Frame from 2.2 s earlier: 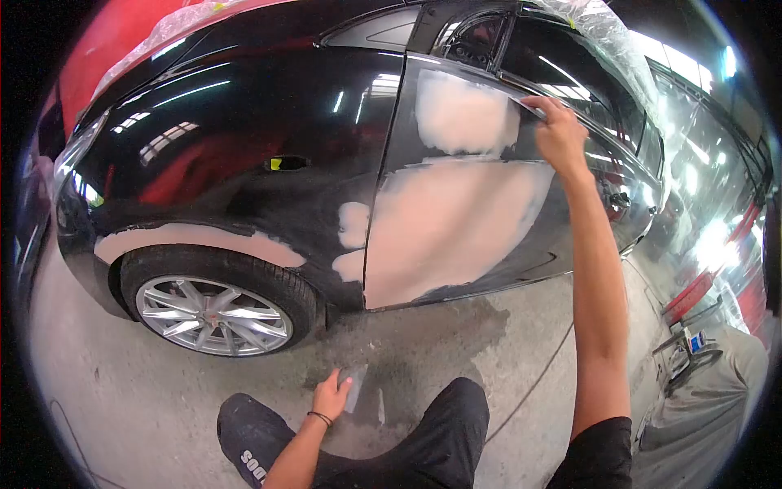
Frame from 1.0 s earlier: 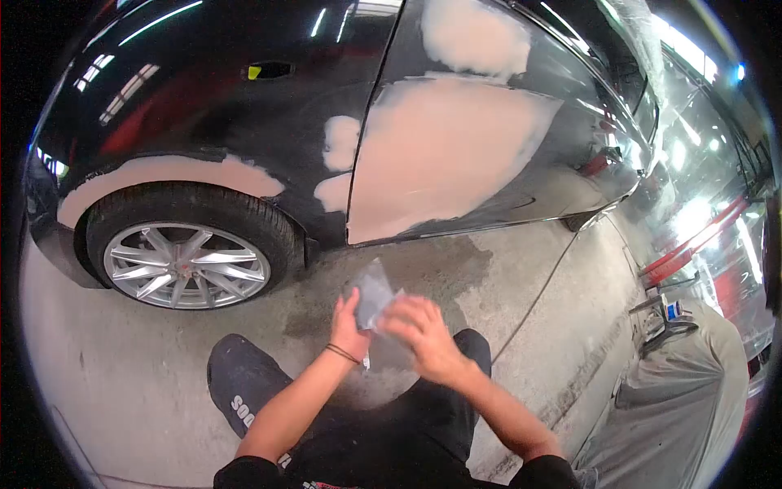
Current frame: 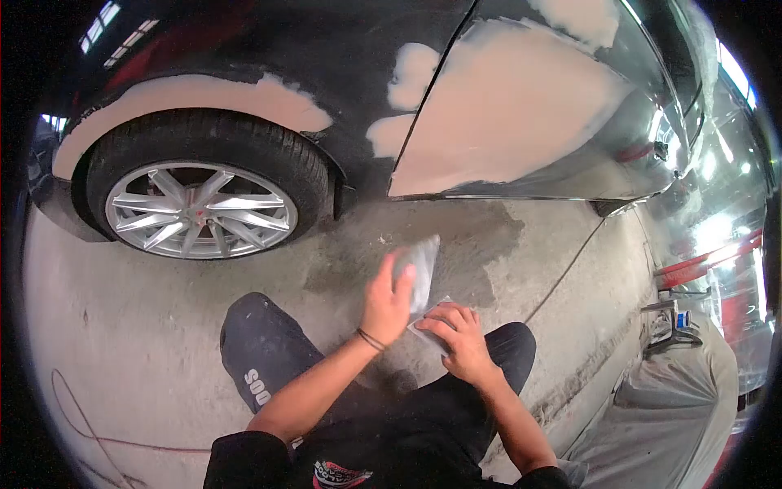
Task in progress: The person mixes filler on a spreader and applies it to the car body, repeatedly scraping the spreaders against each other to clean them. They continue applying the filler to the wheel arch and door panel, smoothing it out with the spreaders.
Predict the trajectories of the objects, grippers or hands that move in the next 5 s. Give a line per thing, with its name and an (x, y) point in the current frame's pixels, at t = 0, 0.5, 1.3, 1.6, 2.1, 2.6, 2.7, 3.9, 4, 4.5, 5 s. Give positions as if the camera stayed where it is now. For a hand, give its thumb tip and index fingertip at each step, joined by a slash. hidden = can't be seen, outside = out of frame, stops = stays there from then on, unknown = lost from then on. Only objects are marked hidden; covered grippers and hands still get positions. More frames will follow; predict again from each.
large metal spreader: (417, 274) (397, 263) hidden hidden hidden hidden hidden (360, 274) (357, 273) (353, 274) (340, 273)
small metal spreader: (434, 328) (449, 293) (401, 217) (398, 212) (401, 205) (405, 196) (405, 195) (422, 193) (420, 182) (411, 171) (392, 242)
left hand: (407, 266)/(400, 251) (386, 247)/(387, 234) (377, 295)/(374, 285) (382, 295)/(377, 290) (380, 293)/(375, 287) (378, 284)/(375, 275) (378, 283)/(375, 274) (357, 255)/(350, 245) (354, 253)/(348, 242) (351, 255)/(341, 246) (340, 247)/(328, 237)
right hand: (451, 346)/(424, 325) (452, 302)/(443, 281) (402, 224)/(403, 215) (398, 218)/(401, 212) (402, 210)/(405, 220) (405, 198)/(407, 200) (405, 199)/(407, 199) (420, 202)/(424, 195) (418, 189)/(420, 183) (409, 180)/(415, 180) (392, 250)/(400, 239)

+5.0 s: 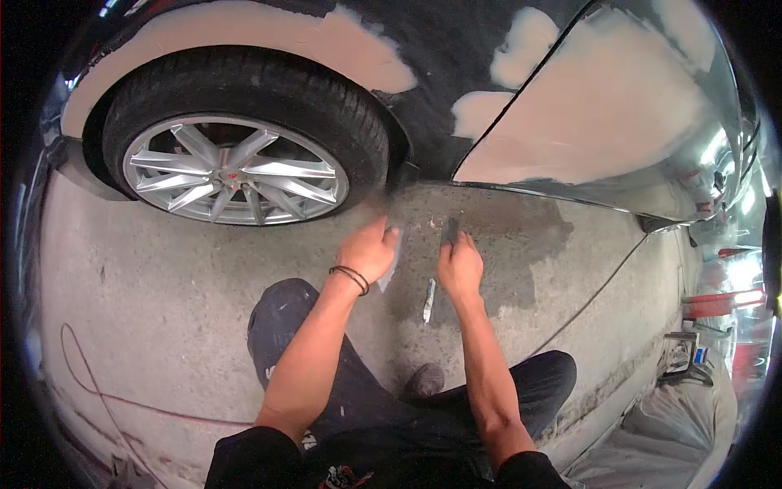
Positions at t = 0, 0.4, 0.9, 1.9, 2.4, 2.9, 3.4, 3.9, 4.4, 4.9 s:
large metal spreader: (390, 260) (440, 249) (414, 242) (393, 258) (383, 265) (420, 221) (447, 248) (412, 201) (395, 226) (434, 227)
small metal spreader: (451, 232) (493, 265) (507, 252) (486, 181) (450, 218) (484, 258) (485, 255) (504, 269) (444, 304) (497, 274)
left hand: (395, 232)/(380, 218) (426, 222)/(426, 218) (415, 248)/(401, 230) (414, 285)/(406, 275) (385, 277)/(380, 252) (422, 241)/(418, 238) (457, 262)/(451, 249) (389, 208)/(439, 199) (367, 236)/(409, 219) (437, 237)/(434, 227)
right hand: (450, 241)/(460, 230) (501, 259)/(489, 253) (511, 251)/(504, 246) (483, 203)/(494, 176) (448, 232)/(457, 218) (488, 256)/(484, 250) (487, 248)/(485, 246) (522, 277)/(512, 265) (439, 314)/(445, 296) (508, 275)/(498, 269)

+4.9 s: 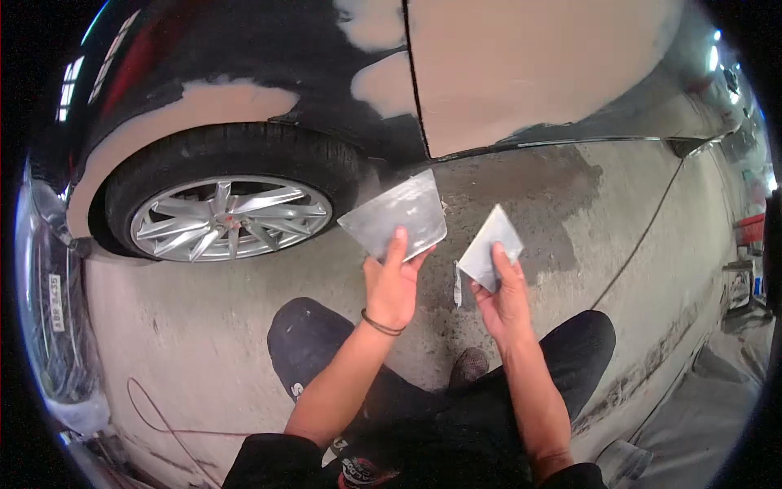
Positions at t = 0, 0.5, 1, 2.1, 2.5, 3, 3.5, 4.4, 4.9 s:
large metal spreader: (397, 218) (405, 250) (396, 304) (400, 303) (403, 297) (417, 257) (450, 244) (426, 277) (423, 271)
small metal spreader: (491, 248) (474, 197) (507, 166) (470, 156) (453, 158) (475, 186) (504, 233) (446, 182) (443, 180)
left hand: (399, 228)/(402, 217) (410, 263)/(402, 255) (399, 311)/(390, 302) (405, 309)/(404, 293) (405, 304)/(398, 296) (420, 272)/(408, 263) (435, 243)/(445, 238) (423, 288)/(425, 281) (415, 283)/(412, 279)
right hand: (501, 248)/(494, 242) (479, 201)/(484, 191) (502, 171)/(505, 166) (472, 165)/(476, 156) (462, 164)/(461, 155) (482, 195)/(482, 184) (510, 240)/(501, 227) (449, 192)/(461, 197) (449, 185)/(460, 192)

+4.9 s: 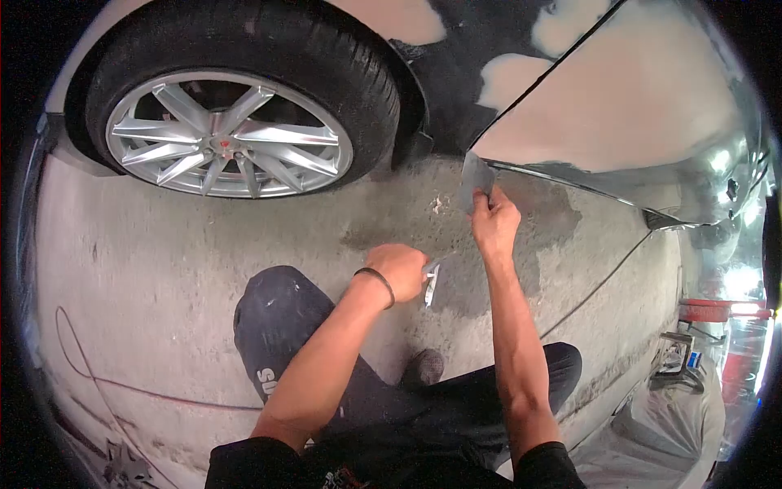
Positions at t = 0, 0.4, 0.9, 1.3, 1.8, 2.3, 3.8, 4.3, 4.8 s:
large metal spreader: (433, 265) (430, 234) (473, 215) (475, 233) (473, 270) (514, 234) (500, 262) (508, 257) (528, 265)
small metal spreader: (475, 182) (553, 165) (521, 249) (517, 243) (523, 242) (473, 226) (463, 280) (467, 273) (483, 294)
left hand: (424, 276)/(417, 270) (429, 246)/(418, 236) (475, 231)/(477, 223) (484, 250)/(481, 237) (479, 267)/(476, 225) (475, 231)/(471, 227) (475, 302)/(481, 277) (480, 296)/(483, 270) (502, 264)/(513, 275)
right hand: (480, 189)/(486, 199) (559, 187)/(553, 183) (527, 248)/(527, 242) (520, 243)/(522, 238) (533, 242)/(532, 232) (495, 257)/(479, 252) (497, 270)/(498, 262) (495, 259)/(500, 249) (537, 260)/(531, 245)

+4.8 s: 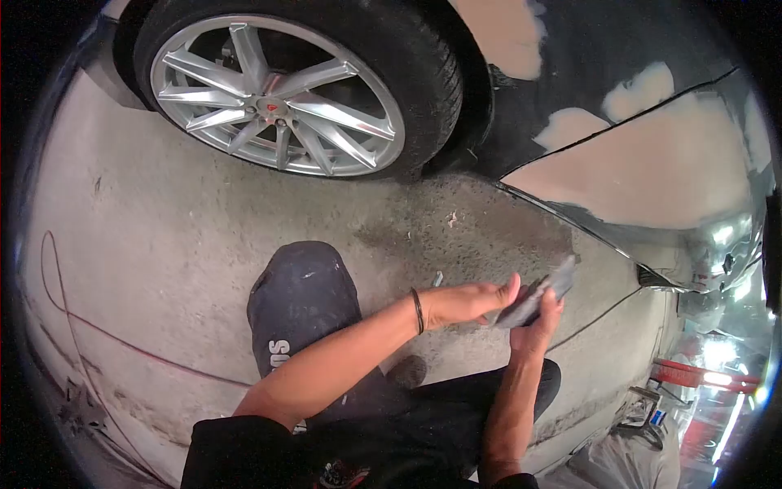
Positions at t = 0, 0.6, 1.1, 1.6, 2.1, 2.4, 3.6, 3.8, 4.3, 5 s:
large metal spreader: (540, 295) (546, 274) (552, 285) (550, 283) (548, 282) (568, 289) (507, 208) (506, 208) (511, 199) (507, 201)
small metal spreader: (499, 313) (493, 255) (475, 328) (486, 296) (511, 272) (510, 333) (424, 285) (419, 284) (410, 284) (410, 283)
left hand: (526, 289)/(525, 301) (502, 270)/(504, 247) (480, 340)/(481, 324) (497, 289)/(489, 281) (521, 284)/(512, 271) (513, 337)/(509, 321) (430, 284)/(418, 266) (427, 284)/(414, 267) (418, 283)/(406, 268) (415, 281)/(405, 266)
right hand: (549, 292)/(545, 278) (553, 267)/(551, 260) (562, 282)/(564, 257) (542, 303)/(545, 274) (553, 279)/(551, 270) (578, 292)/(571, 274) (499, 213)/(521, 191) (497, 212)/(521, 192) (499, 204)/(528, 182) (502, 214)/(523, 194)

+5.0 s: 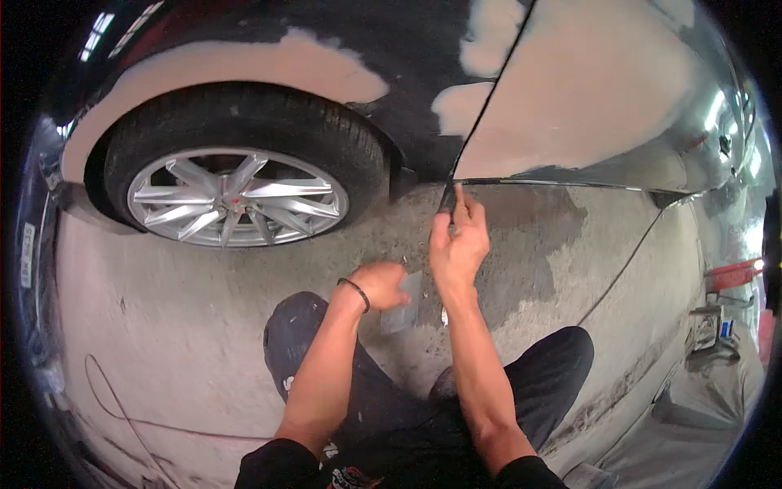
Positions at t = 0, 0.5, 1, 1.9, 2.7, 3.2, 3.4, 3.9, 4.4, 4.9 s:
large metal spreader: (447, 198) (452, 188) (440, 198) (436, 208) (497, 273) (486, 275) (474, 269) (513, 257) (488, 267) (527, 268)
small metal spreader: (402, 303) (405, 300) (405, 303) (397, 311) (441, 240) (451, 289) (446, 291) (473, 263) (458, 285) (440, 242)
left hand: (405, 300)/(393, 289) (406, 298)/(393, 289) (409, 300)/(394, 289) (403, 305)/(390, 295) (434, 234)/(437, 234) (459, 293)/(455, 277) (464, 293)/(456, 281) (464, 263)/(463, 255) (475, 310)/(475, 280) (433, 243)/(436, 234)
right hand: (447, 212)/(460, 184) (460, 190)/(470, 163) (449, 200)/(461, 174) (437, 210)/(454, 186) (512, 269)/(499, 267) (478, 279)/(489, 263) (468, 276)/(476, 259) (524, 256)/(500, 246) (499, 263)/(498, 251) (538, 263)/(529, 262)

